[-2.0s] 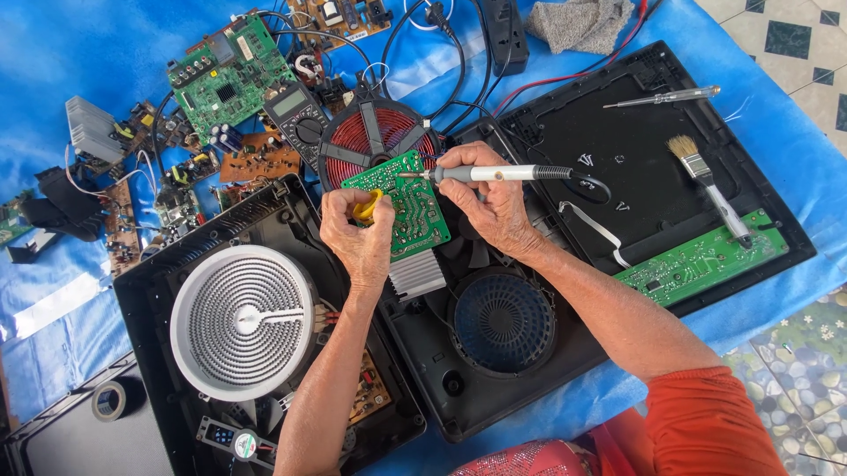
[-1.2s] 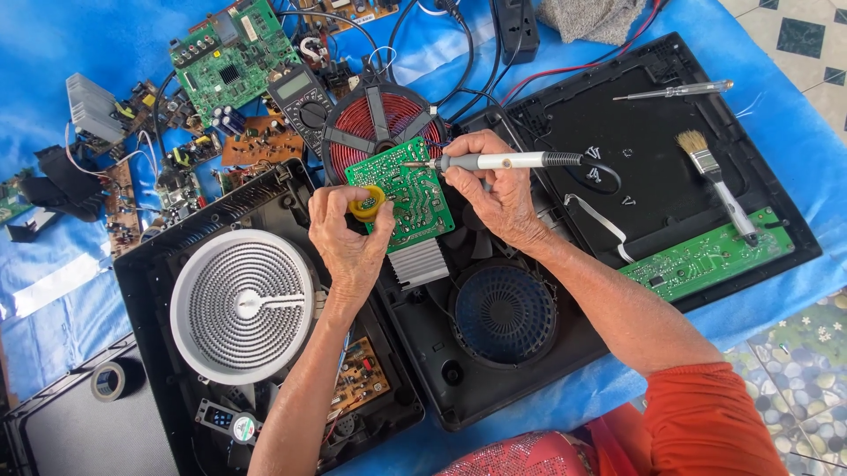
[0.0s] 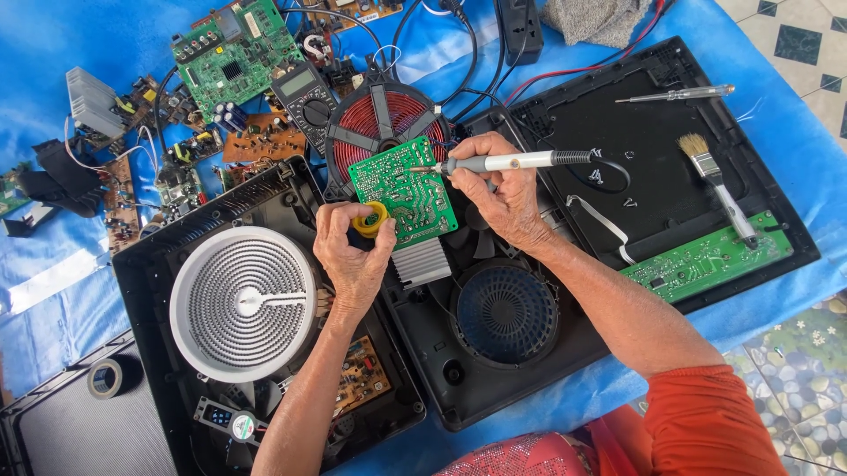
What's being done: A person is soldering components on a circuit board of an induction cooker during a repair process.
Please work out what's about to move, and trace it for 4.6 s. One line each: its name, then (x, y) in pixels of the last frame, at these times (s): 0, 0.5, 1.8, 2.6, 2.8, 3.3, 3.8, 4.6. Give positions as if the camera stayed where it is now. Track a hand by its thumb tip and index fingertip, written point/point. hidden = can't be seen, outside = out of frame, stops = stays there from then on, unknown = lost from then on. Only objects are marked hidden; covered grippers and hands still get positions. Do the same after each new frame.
white and grey soldering iron: (503, 163) (500, 165) (494, 168) (484, 173) (482, 174) (484, 175) stops
right hand: (454, 167)/(457, 155) (453, 169)/(454, 158) (449, 168)/(451, 153) (438, 169)/(441, 156) (435, 171)/(440, 157) (438, 173)/(442, 158) stops

